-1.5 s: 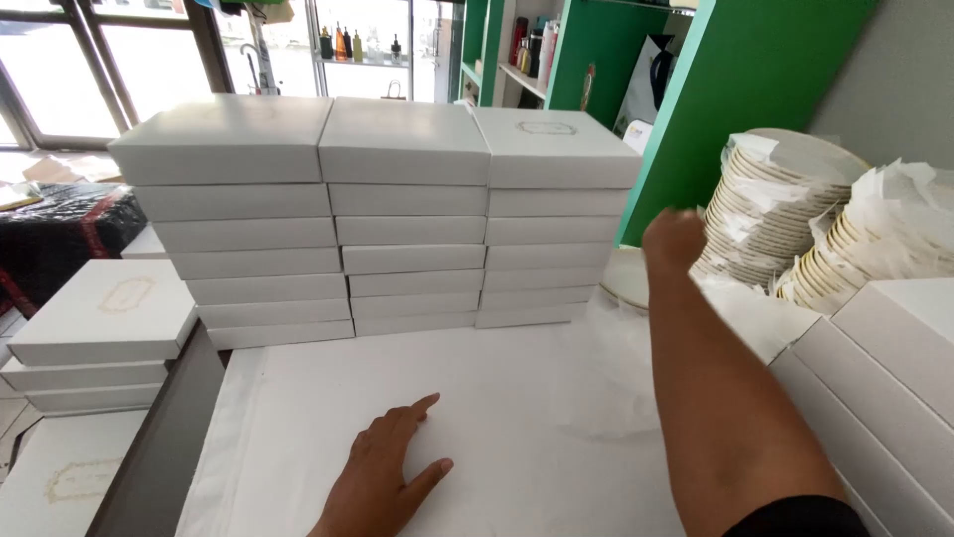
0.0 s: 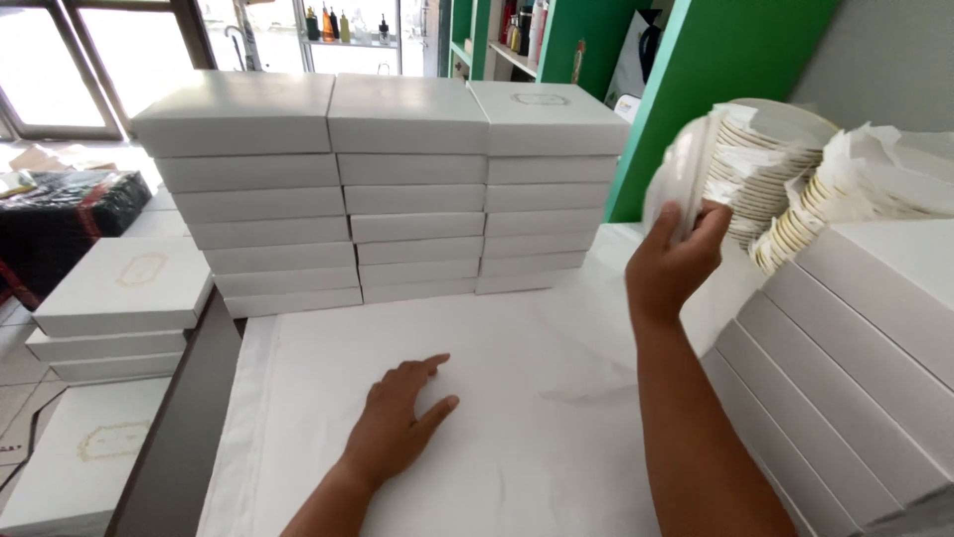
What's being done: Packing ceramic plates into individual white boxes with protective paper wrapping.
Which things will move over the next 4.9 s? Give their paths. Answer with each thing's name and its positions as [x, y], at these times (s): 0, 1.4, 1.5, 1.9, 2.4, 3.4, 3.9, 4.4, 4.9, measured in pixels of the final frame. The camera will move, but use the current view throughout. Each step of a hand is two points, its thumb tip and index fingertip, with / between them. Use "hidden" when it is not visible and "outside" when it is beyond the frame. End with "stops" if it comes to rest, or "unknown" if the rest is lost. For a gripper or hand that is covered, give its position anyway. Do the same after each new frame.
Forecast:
yellow-rimmed white plate: [678, 185] [445, 478] [450, 477] [450, 470] [451, 472] [451, 458] [451, 455] [518, 314] [547, 291]
yellow-rimmed white plate: [689, 188] [446, 487] [451, 485] [460, 477] stops
translucent white wrapping paper sheet: hidden [457, 469] [456, 469] [458, 461] [458, 461] hidden hidden [443, 415] [442, 403]
left hand: [451, 401]/[448, 361] [392, 423]/[403, 426] [401, 425]/[400, 418] [398, 402]/[381, 422] [404, 395]/[390, 416] [404, 380]/[403, 388] [409, 373]/[403, 381] [363, 340]/[377, 362] [363, 338]/[377, 358]
right hand: [678, 208]/[685, 218] [469, 451]/[429, 411] [475, 387]/[468, 345] [509, 350]/[520, 356] [496, 384]/[519, 367] [482, 388]/[469, 367] [478, 375]/[488, 378] [571, 306]/[564, 312] [606, 312]/[597, 320]

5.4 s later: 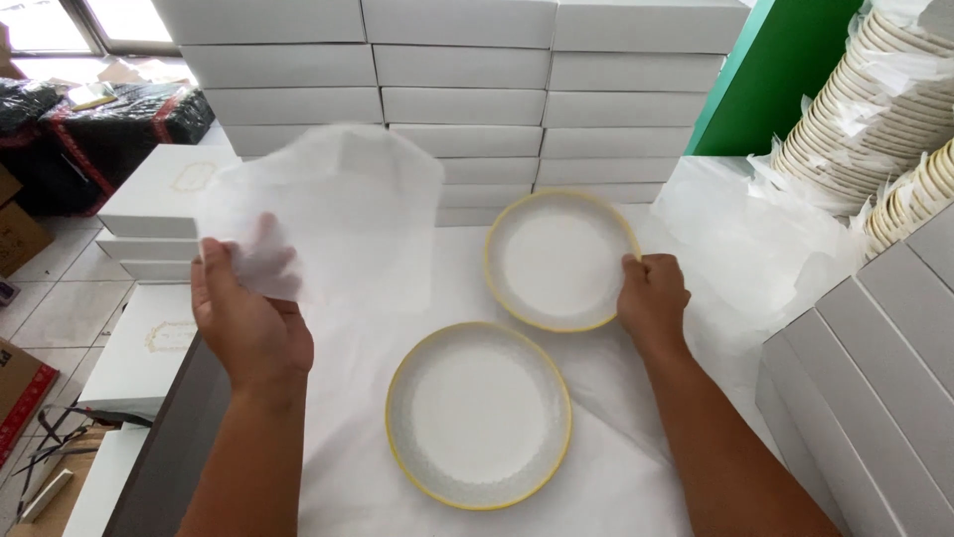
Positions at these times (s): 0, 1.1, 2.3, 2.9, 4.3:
yellow-rimmed white plate: [562, 260] [550, 275] [550, 275] [550, 275] [585, 229]
translucent white wrapping paper sheet: [325, 221] [468, 323] [475, 415] stops
left hand: [215, 248]/[239, 247] [479, 353]/[482, 346] [394, 518]/[411, 496] [474, 509]/[412, 375] [462, 503]/[391, 368]
right hand: [634, 263]/[627, 279] [492, 370]/[532, 282] [577, 506]/[562, 477] [502, 486]/[510, 370] [659, 262]/[659, 219]

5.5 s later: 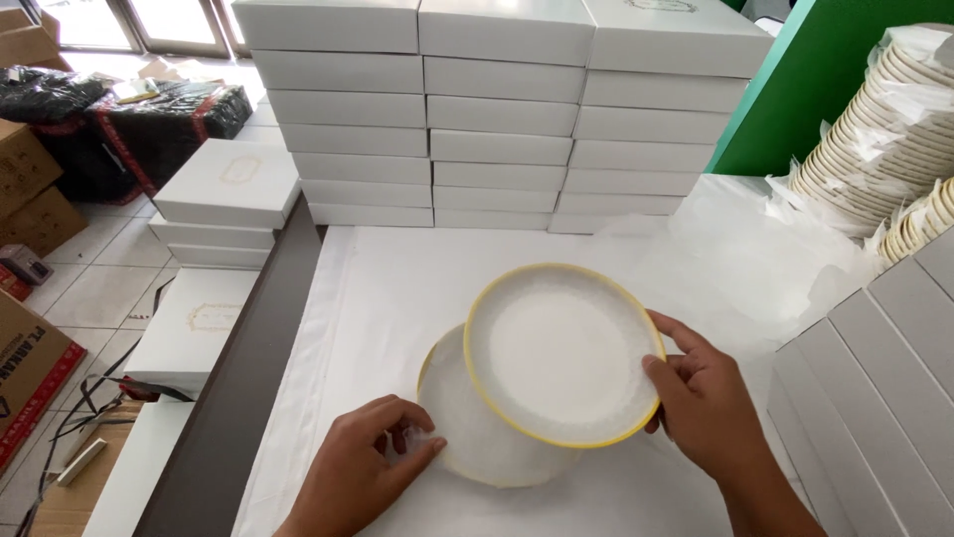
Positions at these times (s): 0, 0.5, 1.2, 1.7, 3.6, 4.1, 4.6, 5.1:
yellow-rimmed white plate: [563, 355] [547, 358] [509, 394] [503, 387] stops
white box with gold emblem: [228, 180] [228, 180] [228, 180] [228, 180] [228, 180] [226, 173] [60, 129] [552, 140]
left hand: [440, 448]/[428, 440] [445, 454]/[418, 423] [449, 463]/[418, 424] [444, 465]/[425, 392] [226, 247]/[220, 200] [272, 231]/[266, 186] [60, 150]/[24, 177] [422, 199]/[422, 231]
right hand: [652, 362]/[638, 317] [631, 361]/[620, 319] [595, 382]/[562, 345] [612, 360]/[621, 376] unknown

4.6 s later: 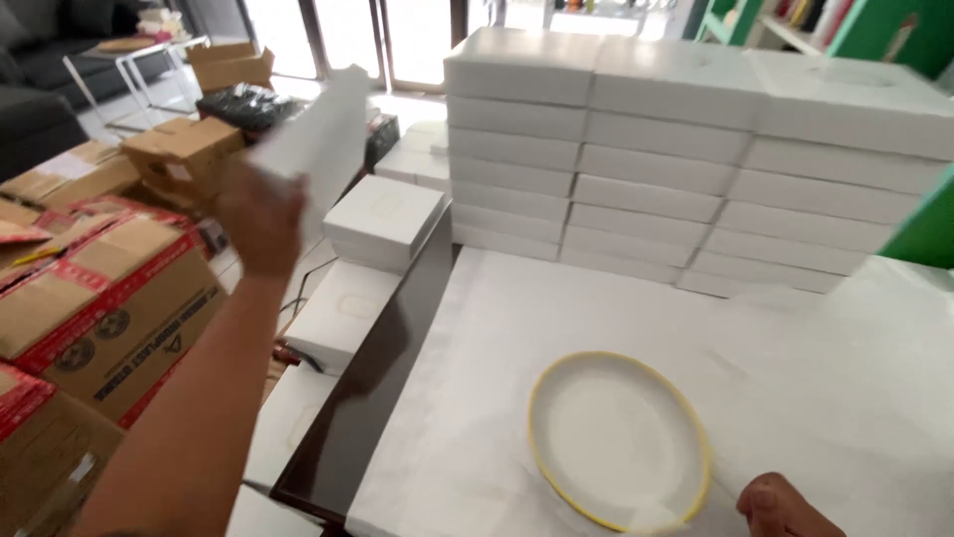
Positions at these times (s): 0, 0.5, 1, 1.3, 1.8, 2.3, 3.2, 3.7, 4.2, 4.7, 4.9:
white box with gold emblem: [310, 157] [723, 217] [642, 318] [646, 333] [644, 331] [649, 326] [661, 317] [644, 336] [651, 320] [635, 309] [638, 309]
left hand: [303, 170]/[276, 187] [575, 249]/[571, 279] [629, 346]/[594, 275] [620, 351]/[591, 299] [620, 362]/[595, 298] [612, 348]/[585, 293] [564, 273]/[578, 284] [552, 295]/[566, 305] [548, 279]/[561, 295] [539, 266]/[553, 282] [542, 270]/[554, 283]
right hand: [763, 479]/[744, 522] [764, 273]/[775, 260] [653, 351]/[659, 302] [665, 353]/[685, 321] [653, 362]/[674, 331] [670, 350]/[678, 331] [742, 311]/[729, 309] [735, 310]/[735, 341] [698, 341]/[776, 295] [746, 322]/[747, 296] [749, 316]/[720, 291]

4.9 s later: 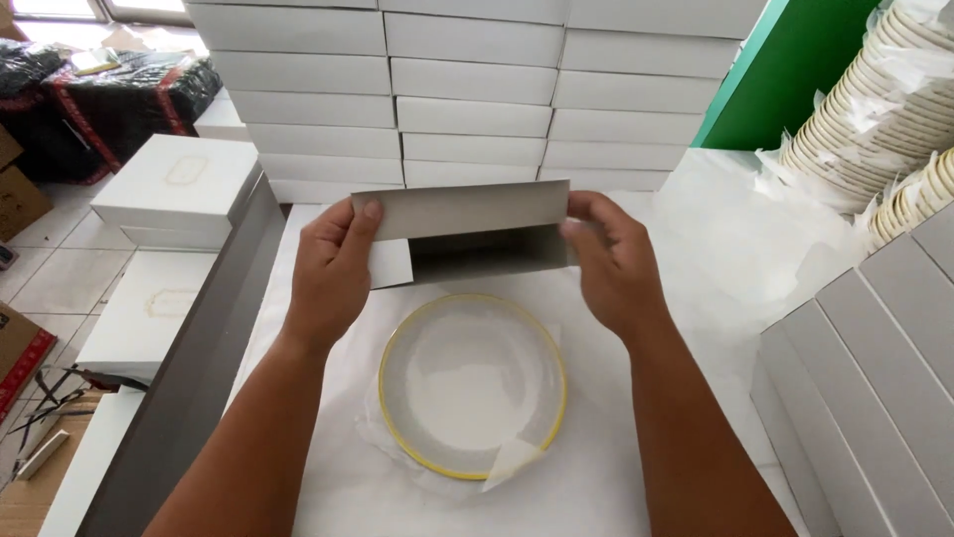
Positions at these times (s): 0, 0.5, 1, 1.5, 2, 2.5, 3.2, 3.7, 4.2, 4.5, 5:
yellow-rimmed white plate: [473, 385] [473, 385] [473, 385] [469, 387] [480, 395] [596, 413] hidden hidden hidden [502, 219] [486, 216]
yellow-rimmed white plate: hidden hidden hidden [469, 392] [481, 401] [592, 418] hidden hidden hidden hidden hidden
translucent white wrapping paper sheet: [468, 403] [468, 403] [468, 403] [463, 406] [477, 416] [597, 439] hidden hidden hidden hidden [474, 193]
white box with gold emblem: [465, 239] [472, 229] [499, 254] [496, 238] [496, 254] [534, 283] [570, 323] [575, 309] [560, 301] [503, 249] [484, 255]
left hand: [364, 214]/[386, 227] [369, 240]/[382, 193] [389, 304]/[438, 269] [399, 285]/[444, 239] [408, 302]/[468, 239] [464, 352]/[477, 353] [564, 491]/[544, 436] [530, 407]/[552, 398] [521, 359]/[535, 346] [457, 282]/[370, 190] [441, 266]/[371, 183]
right hand: [575, 224]/[549, 203] [578, 218]/[570, 227] [594, 199]/[596, 204] [538, 416]/[566, 443] [566, 395]/[550, 395] [673, 375]/[639, 389] [652, 351]/[638, 369] [625, 332]/[596, 338] [668, 306]/[609, 293] [699, 237]/[745, 215] [536, 231]/[622, 173]

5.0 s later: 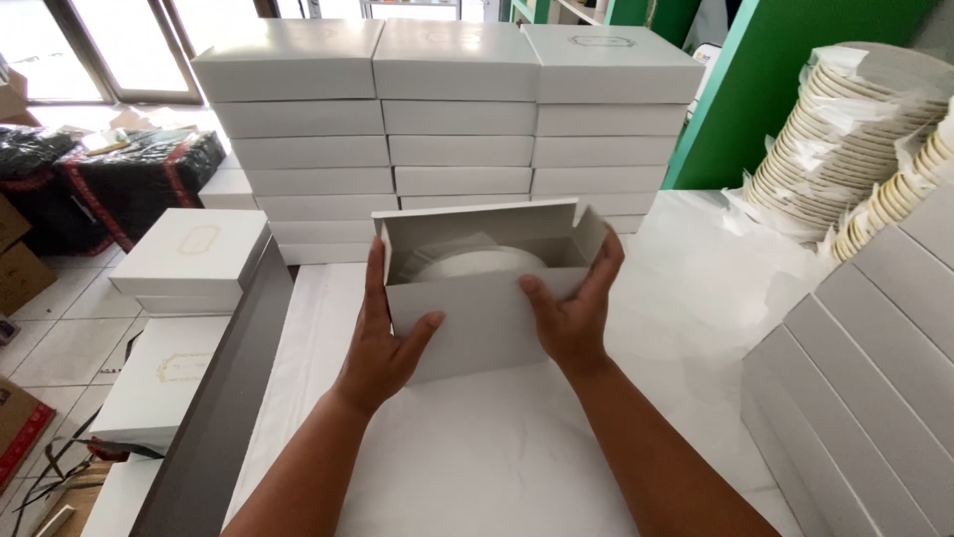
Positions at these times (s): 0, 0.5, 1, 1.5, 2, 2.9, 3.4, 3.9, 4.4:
white box with gold emblem: [477, 301] [469, 311] [470, 312] [472, 316] [473, 316] [468, 313] [461, 314] [461, 320] [474, 321]
left hand: [439, 313]/[374, 244] [395, 323]/[387, 299] [378, 289]/[337, 229] [376, 279]/[393, 264] [415, 303]/[403, 274] [419, 299]/[409, 269] [441, 298]/[435, 279] [445, 302]/[442, 303] [447, 304]/[439, 296]
right hand: [522, 278]/[592, 223] [512, 295]/[563, 281] [564, 267]/[571, 235] [571, 267]/[562, 252] [552, 295]/[561, 264] [536, 283]/[537, 259] [502, 287]/[500, 282] [475, 306]/[486, 300] [540, 283]/[558, 286]

